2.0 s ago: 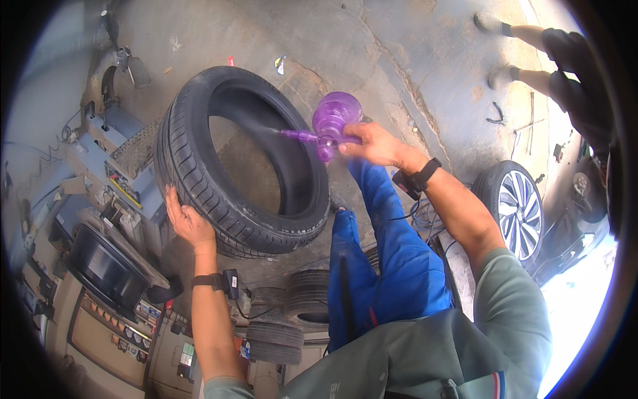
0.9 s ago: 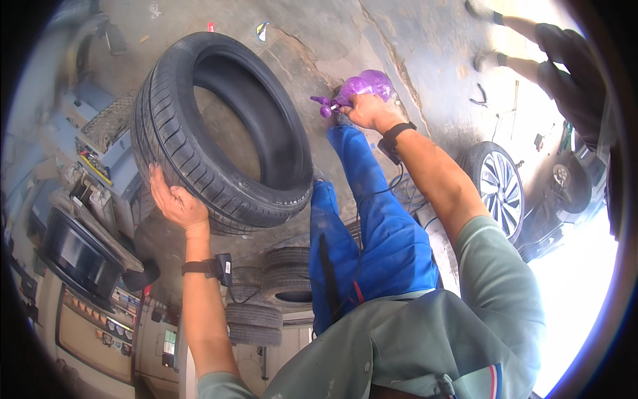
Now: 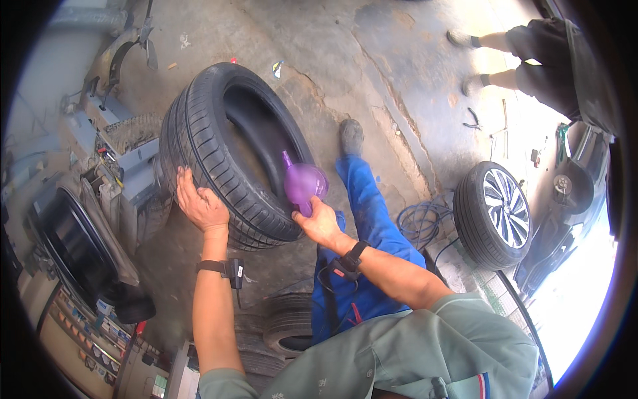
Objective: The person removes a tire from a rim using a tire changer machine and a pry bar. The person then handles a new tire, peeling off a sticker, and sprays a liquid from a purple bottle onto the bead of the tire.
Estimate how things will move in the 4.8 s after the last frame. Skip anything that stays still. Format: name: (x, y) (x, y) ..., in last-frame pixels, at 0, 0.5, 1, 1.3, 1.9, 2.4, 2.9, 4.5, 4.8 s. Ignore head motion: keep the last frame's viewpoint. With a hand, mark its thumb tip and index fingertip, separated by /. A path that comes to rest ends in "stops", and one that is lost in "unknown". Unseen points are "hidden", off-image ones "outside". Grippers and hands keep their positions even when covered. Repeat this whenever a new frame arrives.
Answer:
black rubber tire: (235, 156) (254, 167) (265, 188) (250, 179) (236, 164) (227, 173) (230, 178) (242, 159) (236, 158)
purple spray bottle: (304, 185) (294, 223) (401, 209) (422, 178) (347, 154) (341, 159) (347, 191) (382, 125) (392, 86)
left hand: (202, 187)/(188, 166) (248, 198)/(239, 168) (215, 240)/(222, 219) (198, 195)/(177, 184) (166, 180)/(157, 161) (161, 206)/(151, 187) (160, 198)/(151, 178) (182, 183)/(169, 161) (186, 190)/(171, 167)
right hand: (293, 212)/(309, 206) (287, 241)/(295, 236) (395, 222)/(394, 221) (425, 190)/(419, 197) (342, 168)/(347, 170) (346, 186)/(351, 183) (354, 216)/(356, 209) (377, 124)/(376, 129) (395, 98)/(393, 102)

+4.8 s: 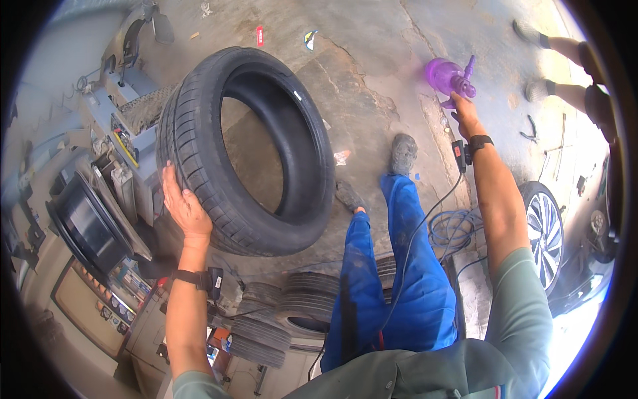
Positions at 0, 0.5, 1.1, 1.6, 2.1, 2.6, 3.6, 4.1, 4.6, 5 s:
black rubber tire: (245, 152) (242, 149) (236, 166) (262, 168) (280, 160) (294, 183) (291, 185) (286, 187) (274, 173) (274, 165)
left hand: (186, 188)/(170, 163) (188, 185)/(173, 158) (205, 182)/(186, 156) (240, 199)/(220, 175) (247, 213)/(249, 186) (268, 219)/(292, 205) (283, 277)/(298, 268) (268, 256)/(278, 241) (230, 180)/(227, 161) (225, 192)/(222, 175)
right hand: (450, 91)/(448, 95) (458, 94)/(455, 99) (273, 240)/(295, 201) (279, 241)/(306, 208) (241, 240)/(272, 217) (315, 217)/(319, 197) (351, 255)/(341, 236) (358, 247)/(346, 230) (358, 215)/(343, 218) (353, 178)/(357, 192)

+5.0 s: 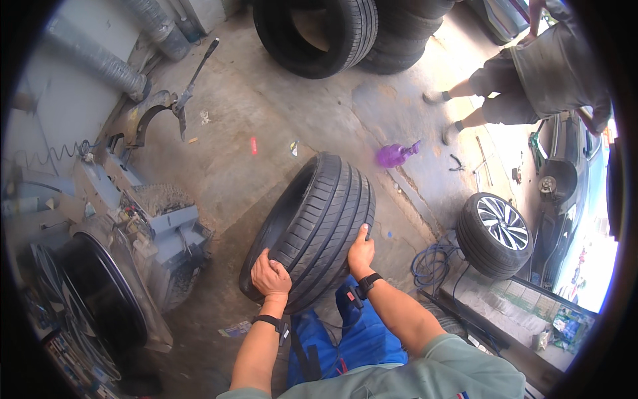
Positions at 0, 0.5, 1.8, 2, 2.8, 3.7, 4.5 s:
black rubber tire: (308, 232) (311, 224) (305, 202) (303, 193) (303, 176) stops
left hand: (274, 260)/(267, 248) (267, 255)/(261, 247) (259, 239)/(255, 233) (258, 231)/(255, 228) (262, 200)/(258, 204) (259, 198)/(255, 204) (264, 204)/(259, 206)
right hand: (365, 224)/(364, 241) (349, 199)/(357, 218) (337, 170)/(352, 193) (327, 156)/(345, 177) (324, 133)/(343, 155) (329, 102)/(336, 109) (338, 39)/(337, 28)

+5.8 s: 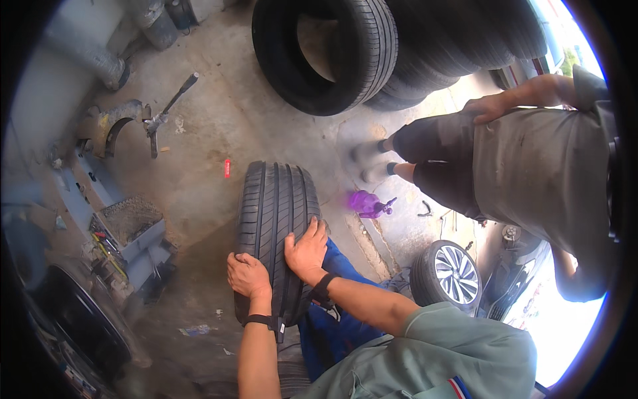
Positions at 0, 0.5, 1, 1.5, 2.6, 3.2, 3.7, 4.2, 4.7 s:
black rubber tire: (278, 242) (276, 253) (276, 255) (276, 255) (277, 258) (276, 258) (274, 259) (280, 261) (286, 253)
left hand: (238, 256)/(232, 256) (237, 263)/(232, 263) (236, 263)/(232, 263) (238, 270)/(233, 269) (237, 269)/(233, 268) (238, 270)/(233, 268) (261, 274)/(250, 271) (301, 264)/(281, 263) (319, 246)/(294, 238)

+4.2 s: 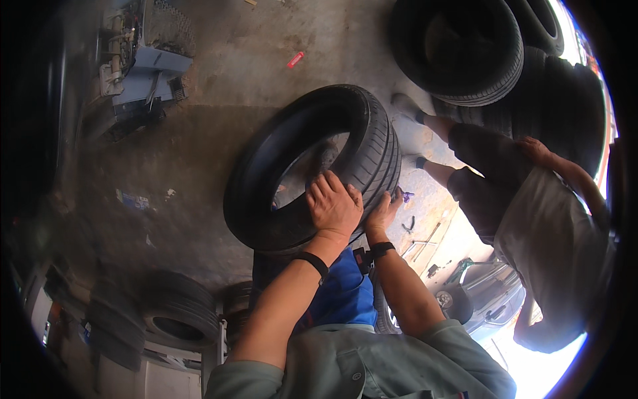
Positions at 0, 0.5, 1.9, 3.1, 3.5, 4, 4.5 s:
black rubber tire: (312, 170) (325, 166) (393, 85) (426, 82) (425, 81) (424, 79) (418, 78)
left hand: (348, 184)/(327, 170) (380, 178)/(363, 154) (367, 110)/(334, 59) (424, 62)/(413, 33) (415, 55)/(405, 29) (414, 54)/(404, 28) (409, 60)/(405, 35)
right hand: (387, 191)/(398, 187) (385, 207)/(385, 212) (416, 91)/(421, 97) (444, 120)/(444, 121) (438, 116)/(442, 119) (438, 117)/(441, 118) (445, 122)/(444, 121)

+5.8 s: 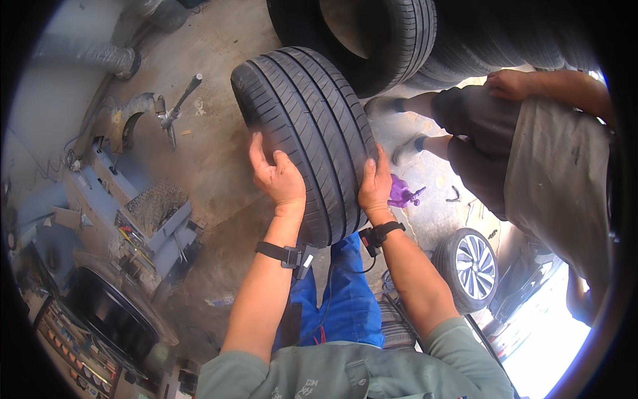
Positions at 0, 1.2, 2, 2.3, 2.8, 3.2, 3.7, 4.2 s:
left hand: (275, 152)/(259, 132) (265, 144)/(247, 137) (275, 151)/(255, 136) (276, 152)/(255, 138) (275, 152)/(254, 136) (290, 139)/(265, 127) (331, 171)/(302, 161) (327, 180)/(299, 168)
right hand: (371, 158)/(380, 143) (357, 162)/(370, 145) (365, 161)/(375, 144) (364, 162)/(375, 146) (362, 162)/(374, 146) (375, 151)/(380, 137) (401, 136)/(401, 125) (407, 139)/(402, 126)

